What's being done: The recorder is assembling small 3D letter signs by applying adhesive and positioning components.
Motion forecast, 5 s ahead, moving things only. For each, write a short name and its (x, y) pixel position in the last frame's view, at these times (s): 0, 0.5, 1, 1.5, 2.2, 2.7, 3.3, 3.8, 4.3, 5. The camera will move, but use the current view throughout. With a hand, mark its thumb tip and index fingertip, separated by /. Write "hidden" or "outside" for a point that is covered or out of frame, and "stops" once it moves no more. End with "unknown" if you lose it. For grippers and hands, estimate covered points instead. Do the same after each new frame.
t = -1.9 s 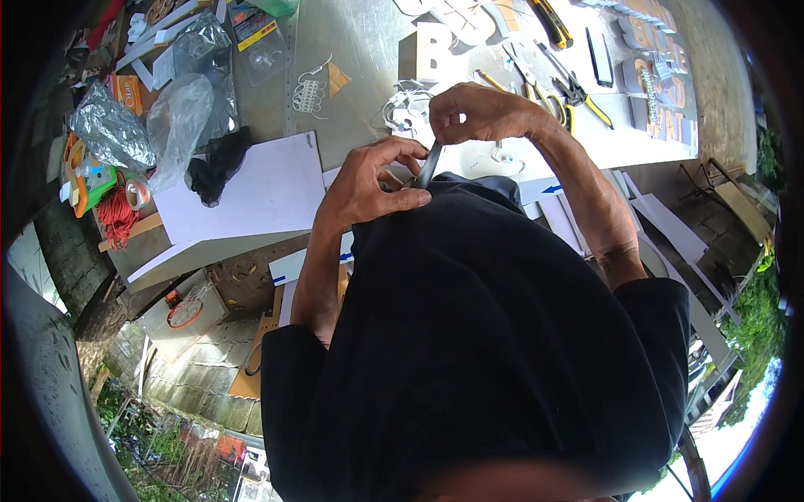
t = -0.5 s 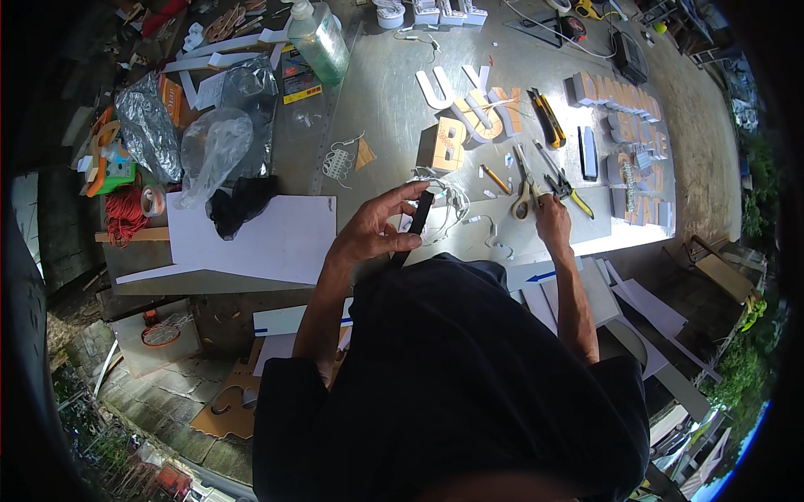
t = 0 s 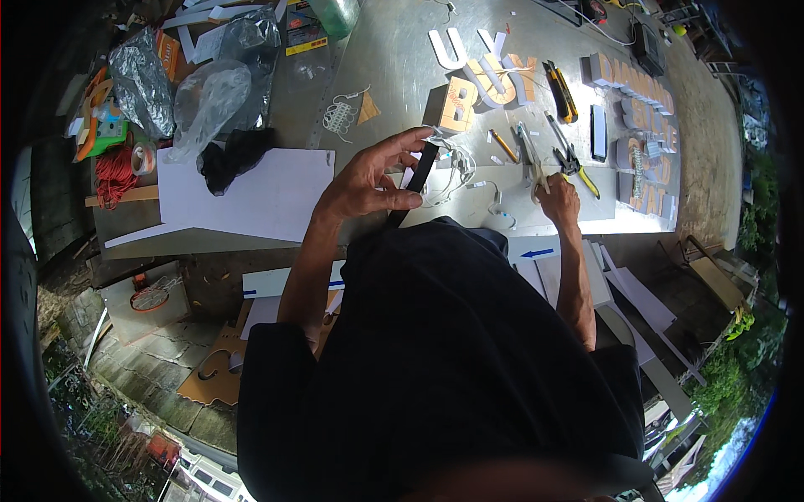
roll of black electrical tape: (398, 216) (398, 222) (403, 232) (413, 227) (411, 220) (397, 185) (383, 152) stops
scissors with beige handles: (535, 168) (504, 231) (501, 232) (489, 228) (483, 236) (534, 176) stops
white wired LED string: (450, 167) (450, 167) (450, 167) (450, 167) (450, 167) (450, 167) (450, 167) (434, 154) (446, 166) (441, 156)
left hand: (419, 206)/(425, 128) (424, 224)/(437, 134) (427, 233)/(440, 140) (431, 241)/(450, 148) (425, 242)/(448, 151) (393, 143)/(371, 91) (423, 199)/(415, 133) (413, 156)/(411, 141) (434, 147)/(434, 138) (435, 177)/(436, 171)
right hand: (539, 190)/(551, 182) (531, 280)/(510, 243) (521, 260)/(507, 239) (515, 257)/(495, 236) (507, 253)/(496, 240) (540, 195)/(545, 188) (436, 164)/(434, 148) (471, 181)/(471, 186) (471, 174)/(467, 177) (464, 168)/(458, 169)

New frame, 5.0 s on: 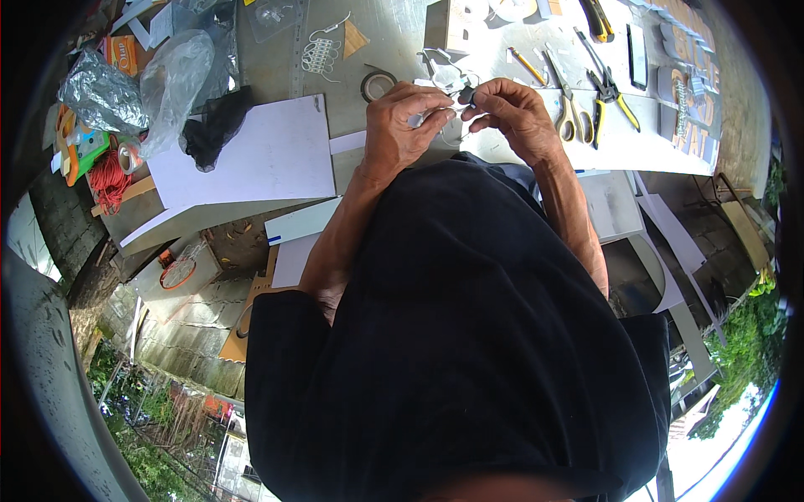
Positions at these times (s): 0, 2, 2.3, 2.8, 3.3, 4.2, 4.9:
small piece of black tape: (465, 95) (460, 113) (460, 111) (462, 117) (464, 125) (467, 132) (461, 132)
left hand: (447, 110)/(447, 103) (453, 122)/(451, 118) (453, 120)/(451, 116) (458, 129)/(454, 124) (460, 135)/(457, 121) (459, 140)/(454, 128) (449, 137)/(446, 124)
right hand: (481, 97)/(474, 98) (470, 116)/(464, 120) (471, 116)/(465, 115) (473, 119)/(466, 118) (470, 126)/(467, 127) (491, 117)/(489, 97) (466, 131)/(461, 126)

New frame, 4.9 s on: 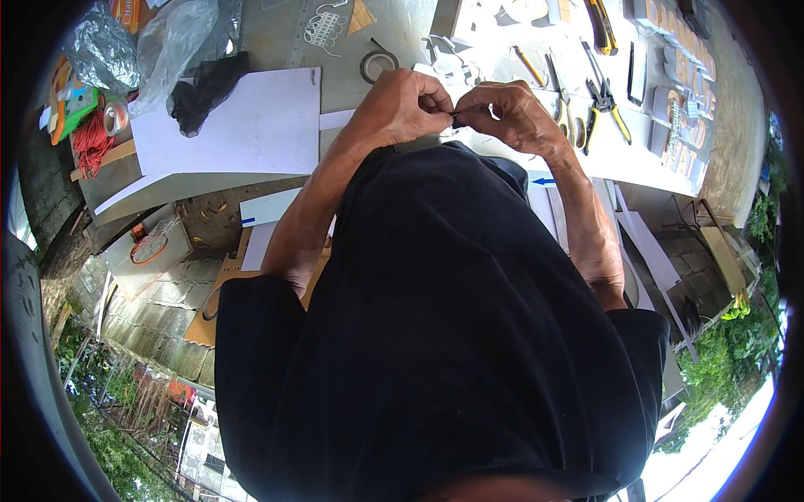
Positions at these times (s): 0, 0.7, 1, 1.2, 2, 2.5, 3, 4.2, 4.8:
small piece of black tape: (457, 119) (457, 126) (456, 127) (457, 128) (457, 131) (457, 124) (462, 125) (474, 113) (460, 112)
left hand: (445, 123)/(442, 111) (446, 124)/(453, 114) (447, 118)/(456, 113) (448, 123)/(453, 116) (446, 127)/(445, 120) (443, 121)/(449, 116) (447, 128)/(453, 122) (460, 128)/(461, 122) (449, 118)/(451, 112)
right hand: (463, 119)/(458, 113) (471, 113)/(465, 123) (466, 111)/(456, 119) (465, 119)/(455, 122) (469, 114)/(462, 113) (464, 129)/(461, 107) (463, 132)/(463, 117) (478, 116)/(479, 125) (469, 126)/(474, 113)

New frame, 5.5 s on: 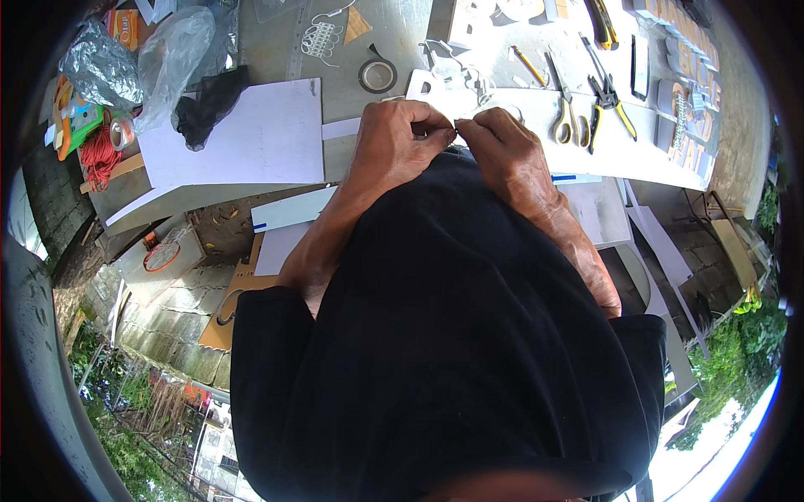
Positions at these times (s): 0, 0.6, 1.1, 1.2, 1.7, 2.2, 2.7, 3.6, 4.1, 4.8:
small piece of black tape: (455, 125) (461, 133) (466, 141) (467, 137) (459, 135) (459, 143) (458, 145) (463, 147) stops
left hand: (452, 138)/(447, 129) (451, 130)/(457, 117) (457, 139)/(457, 132) (457, 137)/(456, 129) (448, 134)/(455, 130) (447, 135)/(450, 133) (442, 138)/(453, 136) (448, 139)/(456, 136) (448, 142)/(454, 137) (461, 147)/(464, 137)
right hand: (475, 144)/(462, 126) (472, 134)/(475, 130) (482, 135)/(477, 121) (481, 139)/(474, 119) (478, 140)/(465, 121) (475, 141)/(467, 114) (474, 150)/(464, 131) (475, 151)/(460, 131) (475, 150)/(464, 130) (476, 147)/(479, 142)

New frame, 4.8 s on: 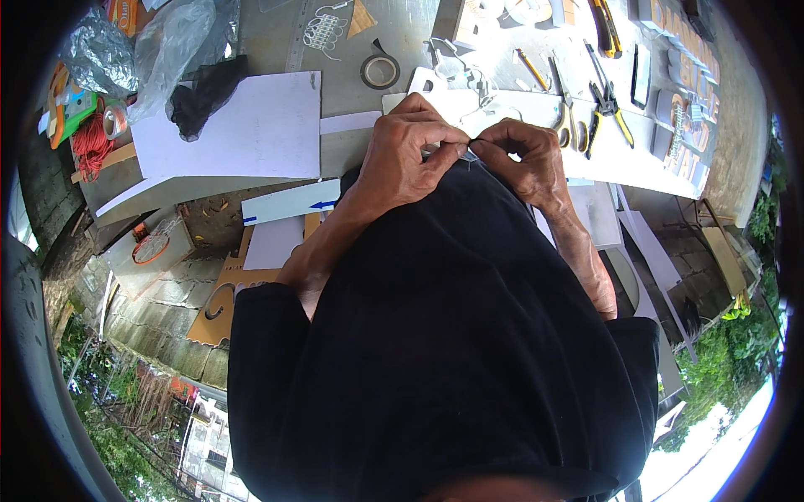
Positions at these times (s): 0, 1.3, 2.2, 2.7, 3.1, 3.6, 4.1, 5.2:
small piece of black tape: (469, 148) (467, 144) (466, 143) (465, 148) (465, 147) (466, 145) (464, 145) (455, 115)
left hand: (463, 148)/(467, 138) (457, 149)/(460, 135) (455, 139)/(460, 139) (458, 149)/(460, 143) (461, 154)/(463, 140) (465, 154)/(465, 135) (456, 144)/(460, 132) (439, 123)/(449, 110)
right hand: (479, 148)/(481, 144) (478, 149)/(475, 136) (474, 153)/(474, 135) (477, 154)/(473, 142) (475, 149)/(474, 141) (478, 147)/(476, 144) (478, 144)/(473, 143) (474, 113)/(465, 109)

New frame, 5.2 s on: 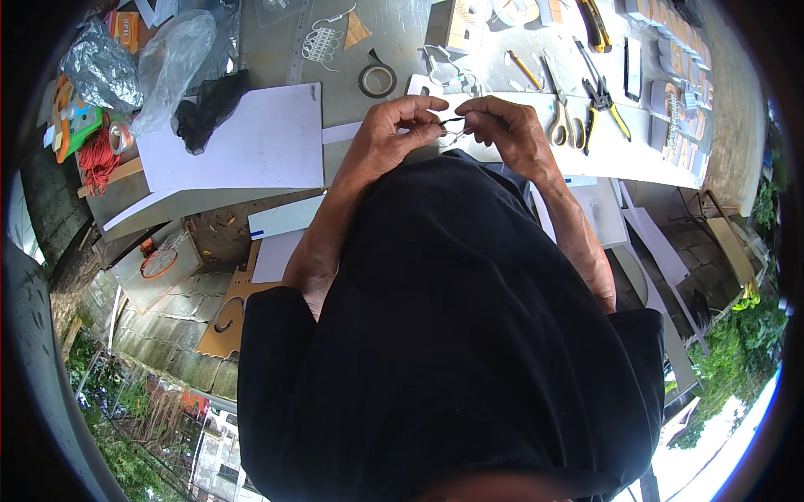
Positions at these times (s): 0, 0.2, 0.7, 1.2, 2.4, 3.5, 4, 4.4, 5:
small piece of black tape: (451, 119) (441, 103) (433, 95) (451, 101) (452, 108) (449, 102) (449, 105) (450, 109) (447, 114)
left hand: (436, 128)/(445, 115) (431, 117)/(432, 99) (426, 114)/(428, 95) (451, 117)/(458, 111) (456, 125)/(464, 123) (458, 117)/(468, 112) (455, 119)/(465, 114) (464, 127)/(465, 119) (467, 136)/(454, 111)
right hand: (470, 117)/(460, 113) (471, 104)/(463, 92) (459, 113)/(458, 100) (477, 121)/(479, 112) (480, 136)/(482, 124) (476, 130)/(479, 107) (470, 134)/(471, 111) (497, 109)/(475, 111) (481, 118)/(468, 126)

